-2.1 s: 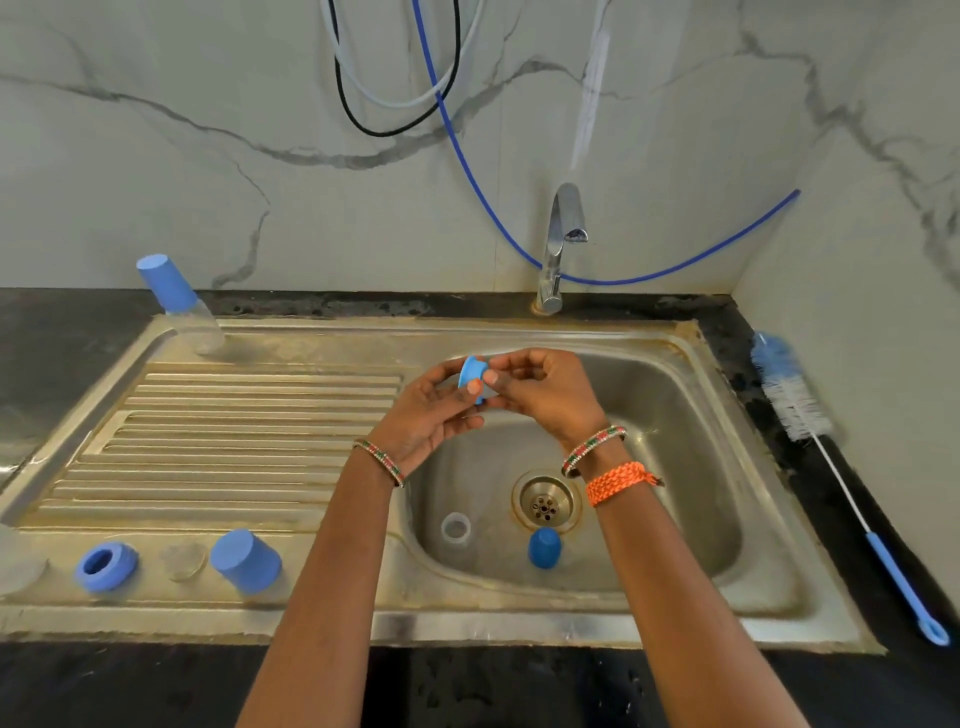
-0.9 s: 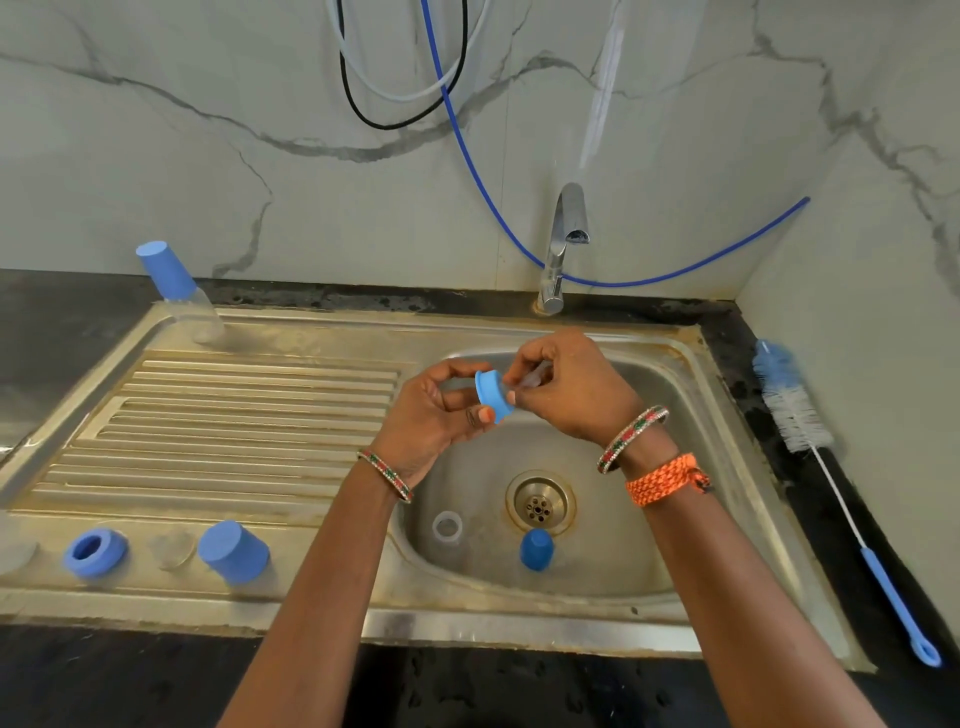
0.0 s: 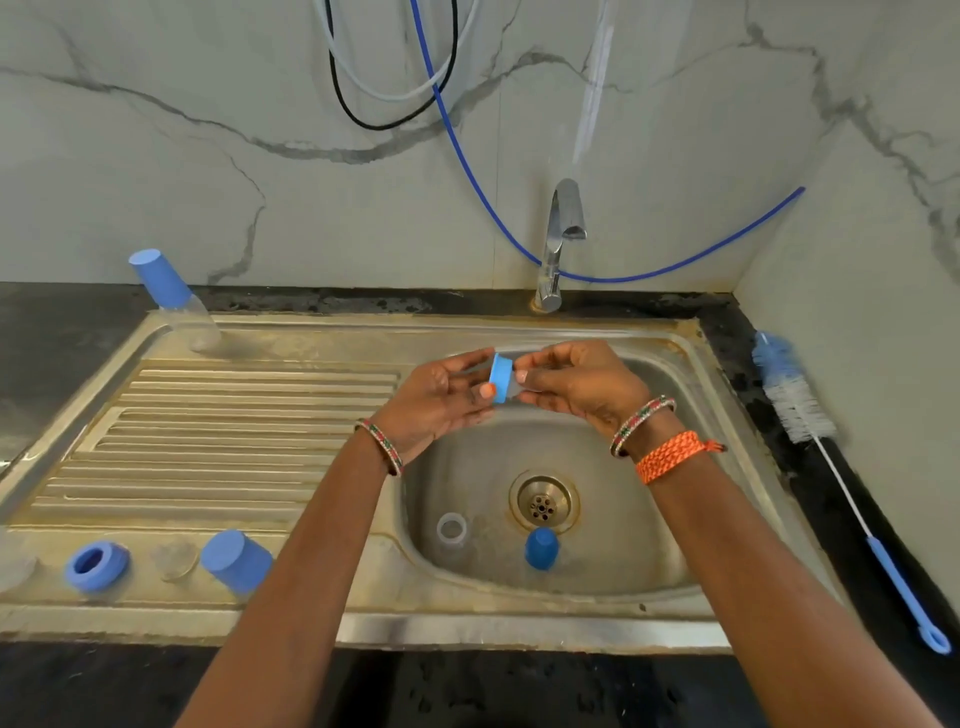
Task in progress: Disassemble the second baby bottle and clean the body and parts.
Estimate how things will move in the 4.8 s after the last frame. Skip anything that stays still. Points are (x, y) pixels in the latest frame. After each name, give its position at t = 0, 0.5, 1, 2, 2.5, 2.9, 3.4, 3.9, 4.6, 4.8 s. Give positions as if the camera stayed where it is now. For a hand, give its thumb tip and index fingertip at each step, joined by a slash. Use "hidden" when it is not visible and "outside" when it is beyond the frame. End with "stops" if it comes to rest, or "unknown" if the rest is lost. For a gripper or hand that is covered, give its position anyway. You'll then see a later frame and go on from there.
small blue bottle collar ring: (501, 378) (483, 365) (491, 381) (489, 391) (491, 390) (477, 394) (480, 396) (507, 413) (509, 448) (509, 456)
clear silicone nipple: (518, 383) (501, 362) (505, 372) hidden hidden hidden (464, 401) (446, 407) (477, 434) (479, 467)
left hand: (496, 390)/(498, 353) (475, 364)/(489, 360) (478, 380)/(490, 358) (486, 392)/(487, 366) (490, 395)/(484, 362) (473, 400)/(471, 369) (478, 405)/(474, 371) (454, 404)/(443, 400) (466, 439)/(462, 419) (435, 413)/(447, 396)
right hand: (515, 380)/(515, 367) (501, 361)/(501, 345) (507, 369)/(500, 353) (502, 380)/(497, 385) (505, 384)/(500, 374) (486, 382)/(495, 381) (479, 396)/(485, 386) (506, 414)/(511, 399) (488, 441)/(477, 431) (484, 473)/(474, 469)

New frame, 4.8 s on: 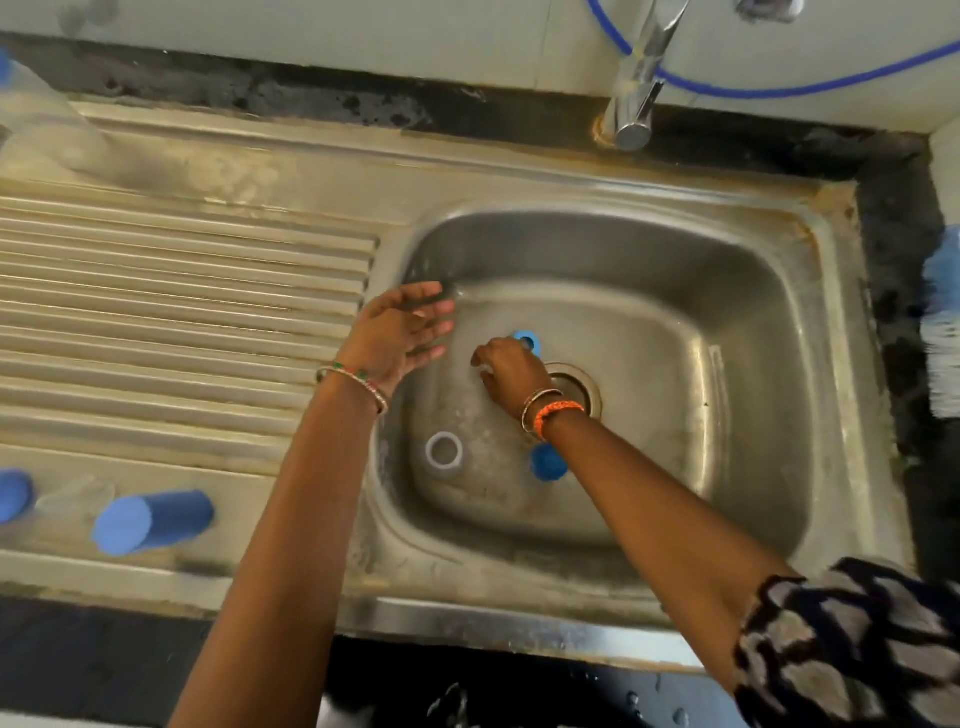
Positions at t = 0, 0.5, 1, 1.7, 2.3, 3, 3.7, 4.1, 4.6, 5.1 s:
clear silicone nipple: (485, 368) hidden hidden hidden hidden (480, 436) stops
small clear baby bottle body: (444, 453) (476, 426) (516, 393) (781, 389) (745, 347) (325, 115) (351, 99) (335, 116) (328, 83) (366, 71)
blue and white bottle brush: (945, 357) (945, 357) (945, 357) (878, 401) (856, 394) (717, 261) (624, 186) (614, 171) (611, 164) (624, 163)
left hand: (427, 315)/(446, 290) (385, 331)/(401, 311) (478, 385)/(507, 394) (813, 369)/(784, 394) (789, 290)/(777, 341) outside/(331, 39) outside/(349, 56) (277, 19)/(315, 106) outside/(335, 34) outside/(356, 50)
right hand: (491, 371)/(479, 361) (451, 494)/(418, 456) (513, 424)/(514, 380) outside outside (840, 429)/(790, 433) (685, 345)/(752, 317) (926, 384)/(891, 347) (859, 356)/(840, 334) (838, 386)/(832, 366)

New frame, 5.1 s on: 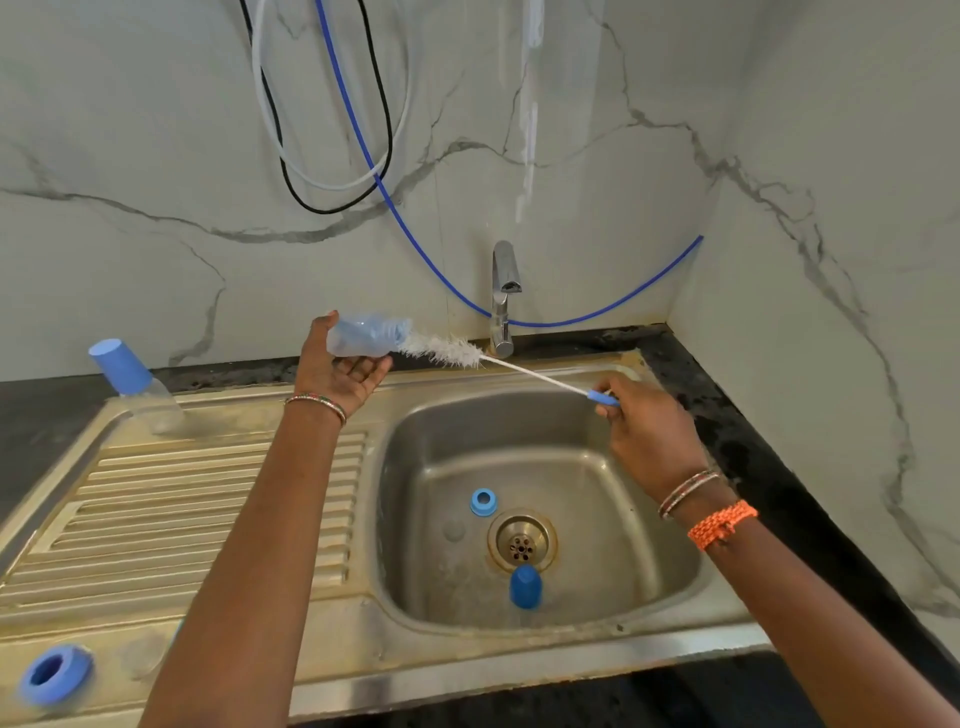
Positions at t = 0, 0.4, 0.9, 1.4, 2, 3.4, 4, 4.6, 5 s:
small clear baby bottle body: (367, 335) (374, 336) (358, 354) (356, 356) (371, 363) (347, 361) (363, 361) (366, 358) (366, 352)
blue and white bottle brush: (513, 368) (515, 387) (505, 379) (501, 379) (516, 397) (494, 419) (513, 410) (512, 384) (507, 403)
left hand: (345, 314)/(362, 330) (367, 308)/(383, 319) (341, 330)/(356, 336) (328, 325)/(348, 330) (340, 334)/(359, 342) (312, 337)/(351, 334) (327, 333)/(366, 338) (346, 322)/(363, 327) (339, 331)/(368, 333)
right hand: (604, 408)/(597, 400) (601, 422)/(594, 432) (589, 402)/(591, 424) (587, 410)/(589, 397) (599, 433)/(601, 426) (577, 450)/(575, 465) (596, 434)/(595, 451) (612, 401)/(605, 400) (594, 432)/(587, 442)

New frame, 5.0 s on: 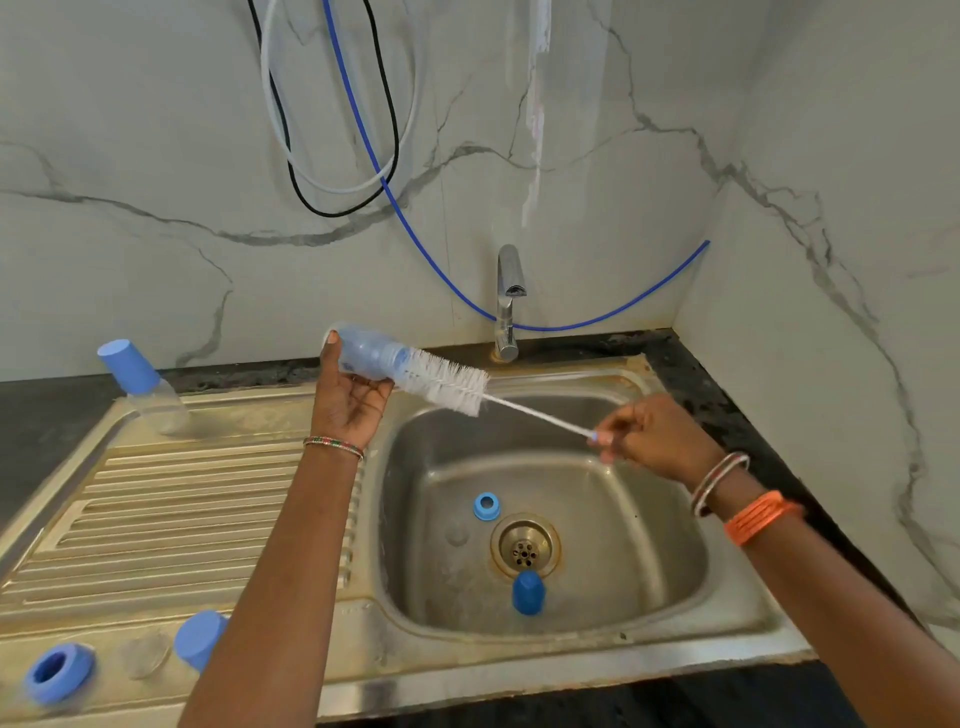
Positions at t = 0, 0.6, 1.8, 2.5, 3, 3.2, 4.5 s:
small clear baby bottle body: (369, 354) (360, 355) (343, 390) (344, 358) (345, 345) (359, 366) (373, 404)
blue and white bottle brush: (510, 405) (506, 372) (479, 361) (504, 375) (502, 369) (512, 353) (532, 433)
left hand: (343, 333)/(371, 335) (342, 336)/(368, 334) (306, 377)/(326, 391) (318, 333)/(326, 345) (315, 317)/(328, 333) (321, 330)/(336, 351) (361, 380)/(363, 395)
right hand: (597, 435)/(590, 445) (614, 387)/(591, 394) (561, 352)/(556, 362) (572, 366)/(572, 392) (580, 378)/(586, 404) (604, 348)/(606, 350) (606, 432)/(619, 463)

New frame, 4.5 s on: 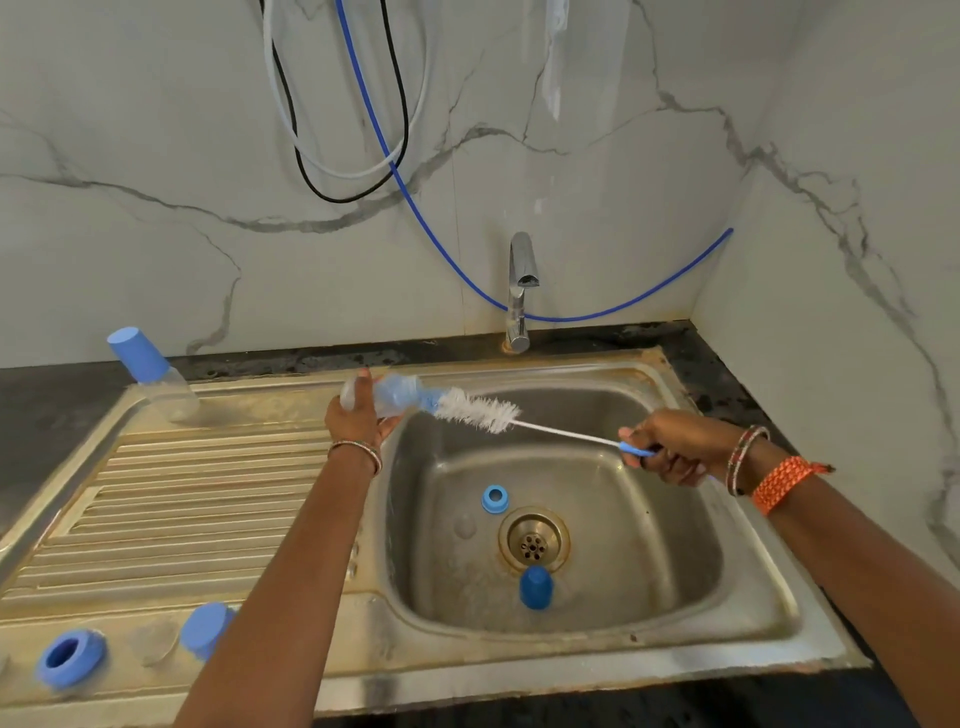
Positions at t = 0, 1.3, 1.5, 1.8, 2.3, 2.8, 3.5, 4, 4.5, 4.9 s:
small clear baby bottle body: (381, 395) (474, 398) (455, 396) (460, 388) (438, 379) (455, 377) (385, 355) (421, 359) (431, 380) (423, 361)
blue and white bottle brush: (543, 429) (541, 408) (531, 388) (512, 384) (518, 383) (511, 378) (495, 401) (503, 380) (499, 391) (501, 389)
left hand: (369, 371)/(371, 385) (469, 375)/(468, 383) (453, 380)/(429, 384) (463, 384)/(436, 374) (454, 370)/(417, 362) (480, 378)/(440, 360) (392, 340)/(364, 341) (421, 342)/(402, 342) (411, 352)/(423, 369) (411, 356)/(433, 359)
right hand: (620, 429)/(633, 463) (583, 456)/(564, 437) (579, 443)/(556, 401) (559, 435)/(535, 396) (575, 440)/(549, 402) (564, 437)/(536, 392) (563, 476)/(526, 418) (567, 456)/(535, 392) (586, 525)/(551, 433) (594, 492)/(560, 421)

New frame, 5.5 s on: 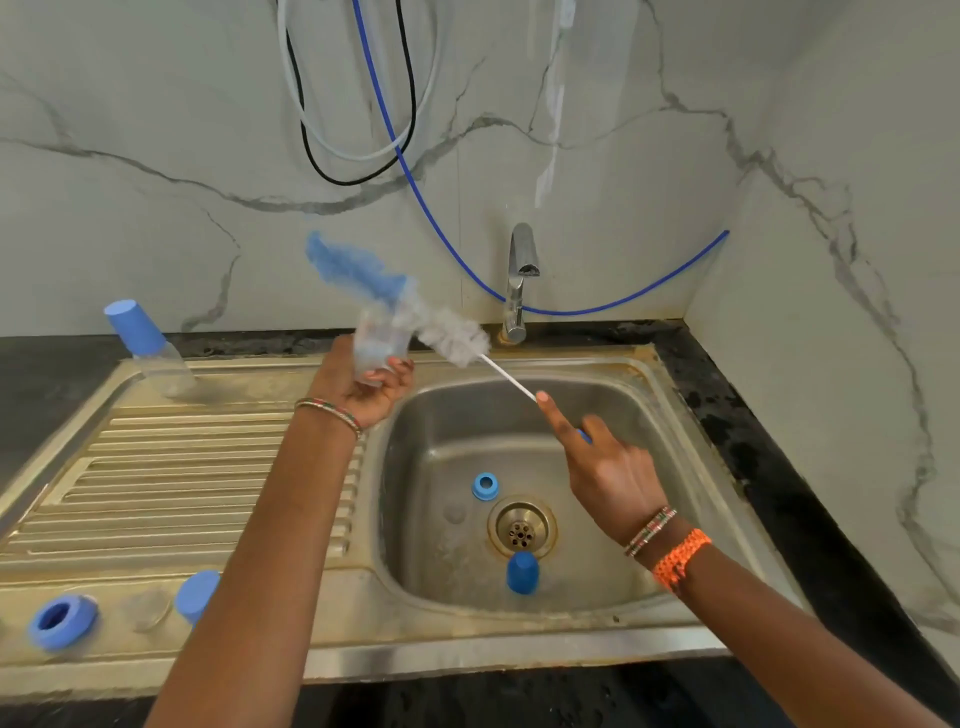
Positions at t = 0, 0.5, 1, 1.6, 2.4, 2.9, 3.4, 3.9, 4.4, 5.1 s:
small clear baby bottle body: (382, 339) (410, 344) (436, 347) (407, 356) (365, 370) (432, 369) (378, 372) (382, 364) (408, 350) (389, 330)
blue and white bottle brush: (492, 365) (494, 386) (493, 371) (500, 409) (498, 434) (486, 356) (474, 386) (461, 366) (462, 343) (455, 392)
left hand: (390, 337)/(406, 339) (390, 334)/(408, 341) (409, 335)/(425, 341) (380, 349)/(389, 356) (340, 366)/(340, 377) (427, 357)/(410, 348) (382, 362)/(366, 352) (385, 356)/(367, 342) (413, 340)/(394, 329) (356, 319)/(354, 330)
right hand: (580, 457)/(549, 389) (543, 441)/(521, 410) (531, 422)/(506, 400) (539, 451)/(510, 425) (545, 473)/(514, 451) (539, 396)/(509, 360) (514, 394)/(500, 381) (514, 396)/(489, 380) (500, 384)/(483, 362) (509, 430)/(477, 387)

